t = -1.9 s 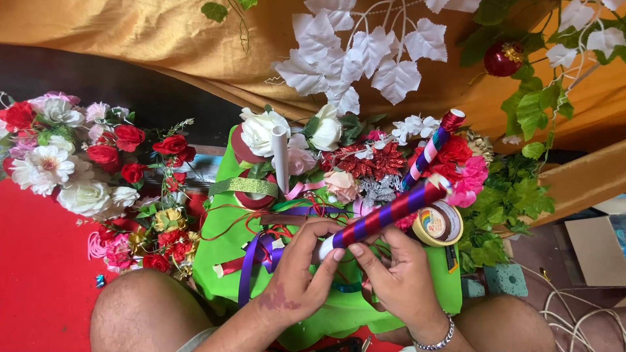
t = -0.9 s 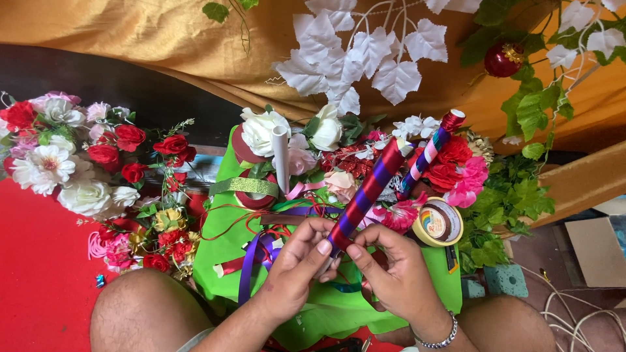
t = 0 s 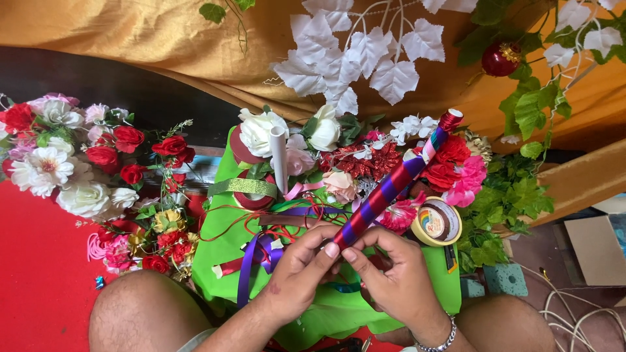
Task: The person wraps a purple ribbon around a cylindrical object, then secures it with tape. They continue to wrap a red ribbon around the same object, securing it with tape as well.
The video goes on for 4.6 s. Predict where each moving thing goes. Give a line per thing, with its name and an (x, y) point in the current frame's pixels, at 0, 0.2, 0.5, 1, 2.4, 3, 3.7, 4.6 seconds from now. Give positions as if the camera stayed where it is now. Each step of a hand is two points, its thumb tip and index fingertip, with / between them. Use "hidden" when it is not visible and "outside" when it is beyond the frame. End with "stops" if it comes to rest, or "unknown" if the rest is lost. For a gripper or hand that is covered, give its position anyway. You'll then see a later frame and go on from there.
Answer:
tube wrapped in red and purple ribbon: (374, 203) (369, 202) (362, 195) (316, 171) (373, 209) (375, 212) (401, 200) (406, 204)
left hand: (336, 247)/(350, 240) (333, 245)/(343, 229) (329, 240)/(334, 231) (298, 219)/(303, 206) (335, 248)/(337, 229) (325, 247)/(338, 244) (343, 262)/(339, 230) (339, 254)/(359, 266)
right hand: (346, 252)/(355, 259) (345, 254)/(351, 254) (345, 254)/(348, 256) (345, 260)/(346, 261) (341, 256)/(346, 251) (346, 258)/(344, 240) (358, 241)/(355, 231) (358, 258)/(356, 254)

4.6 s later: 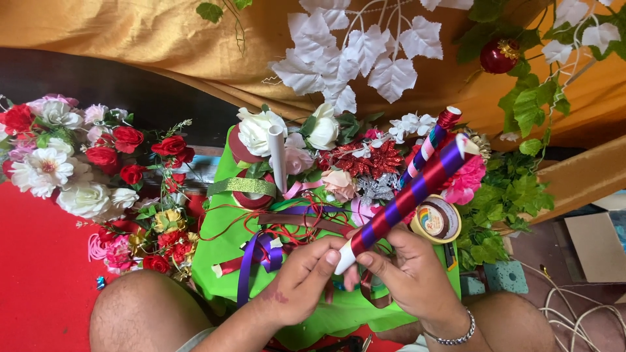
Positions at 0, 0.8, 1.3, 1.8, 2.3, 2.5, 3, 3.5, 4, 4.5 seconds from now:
tube wrapped in red and purple ribbon: (404, 202) (400, 205) (395, 205) (389, 198) (392, 202) (389, 202) (394, 201) (378, 193) (369, 188) (365, 185)
left hand: (337, 253)/(357, 264) (345, 264)/(355, 272) (343, 265)/(366, 273) (346, 265)/(352, 271) (343, 269)/(351, 280) (341, 268)/(352, 277) (340, 255)/(351, 233) (331, 250)/(348, 221) (330, 248)/(350, 232) (329, 248)/(348, 236)
right hand: (357, 257)/(355, 252) (358, 260)/(353, 246) (360, 259)/(353, 254) (352, 255)/(349, 249) (354, 261)/(351, 255) (352, 262)/(348, 253) (353, 254)/(348, 247) (339, 254)/(354, 256) (345, 258)/(348, 257) (344, 265)/(348, 263)

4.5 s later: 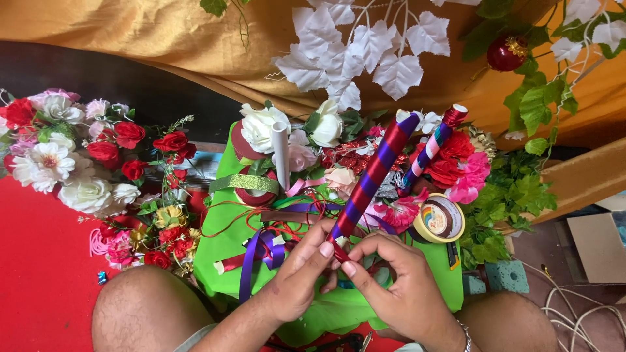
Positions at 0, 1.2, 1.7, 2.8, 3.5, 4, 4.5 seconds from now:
tube wrapped in red and purple ribbon: (369, 183) (364, 182) (364, 185) (370, 189) (368, 193) (379, 199) (391, 215)
left hand: (332, 246)/(351, 234) (332, 243)/(342, 237) (334, 245)/(344, 240) (335, 249)/(342, 243) (338, 254)/(345, 252) (337, 254)/(344, 244) (335, 267)/(341, 268)
right hand: (346, 264)/(351, 262) (360, 260)/(361, 262) (358, 255)/(364, 262) (356, 261)/(366, 263) (359, 250)/(367, 253) (355, 252)/(364, 254) (353, 263)/(348, 236)

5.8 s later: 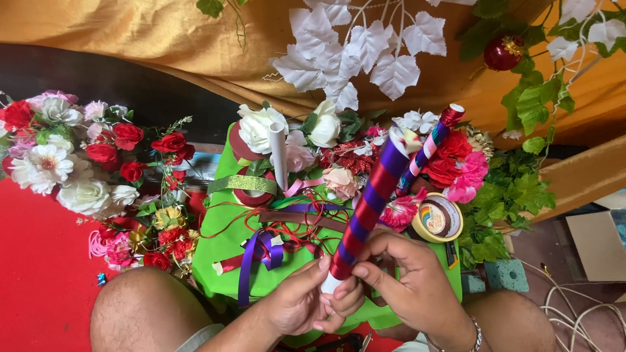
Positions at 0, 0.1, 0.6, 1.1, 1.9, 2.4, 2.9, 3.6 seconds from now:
tube wrapped in red and purple ribbon: (367, 212) (374, 219) (396, 217) (363, 187) (385, 205) (383, 198) (392, 204) (311, 206)
left hand: (330, 258)/(338, 297) (331, 264)/(339, 302) (335, 255)/(354, 266) (337, 254)/(358, 256) (338, 265)/(369, 292) (340, 275)/(350, 295) (346, 270)/(364, 273) (344, 247)/(340, 242)
right hand: (354, 267)/(356, 264) (356, 272)/(358, 268) (361, 266)/(354, 255) (357, 256)/(360, 241) (359, 268)/(352, 266) (360, 264)/(359, 260) (356, 270)/(354, 263) (357, 267)/(355, 254)

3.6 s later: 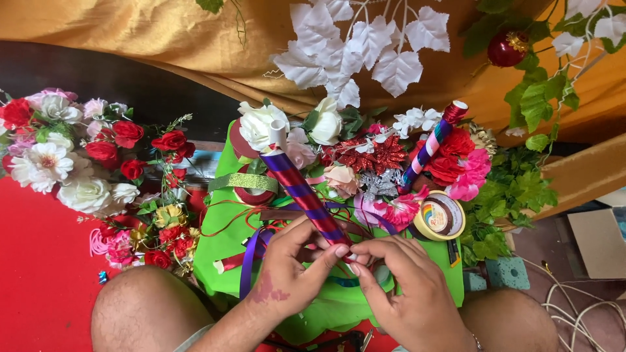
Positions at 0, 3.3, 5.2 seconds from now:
tube wrapped in red and purple ribbon: (311, 204) (350, 161) (358, 164)
right hand: (357, 265)/(355, 252) (364, 234)/(363, 216) (362, 239)/(358, 222)

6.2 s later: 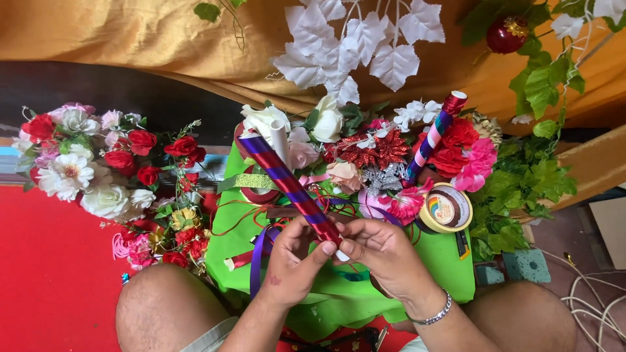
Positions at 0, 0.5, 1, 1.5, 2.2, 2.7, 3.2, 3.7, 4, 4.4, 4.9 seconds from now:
tube wrapped in red and purple ribbon: (296, 195) (295, 192) (296, 195) (299, 206) (328, 193) (317, 188) (303, 205) (300, 241) (289, 242) (280, 227) (277, 223)
left hand: (334, 242)/(334, 228) (329, 237)/(331, 218) (332, 238)/(333, 227) (339, 257)/(330, 243) (313, 244)/(326, 222) (293, 254)/(295, 239) (352, 254)/(359, 214) (345, 257)/(347, 239) (335, 251)/(334, 235) (324, 233)/(324, 214) (314, 226)/(314, 209)
right hand: (340, 246)/(336, 235) (339, 254)/(336, 241) (337, 260)/(338, 234) (344, 261)/(337, 253) (351, 256)/(330, 254) (354, 248)/(347, 239) (358, 236)/(362, 226) (350, 254)/(351, 248) (350, 274)/(345, 230) (429, 216)/(432, 205) (442, 226)/(446, 209)

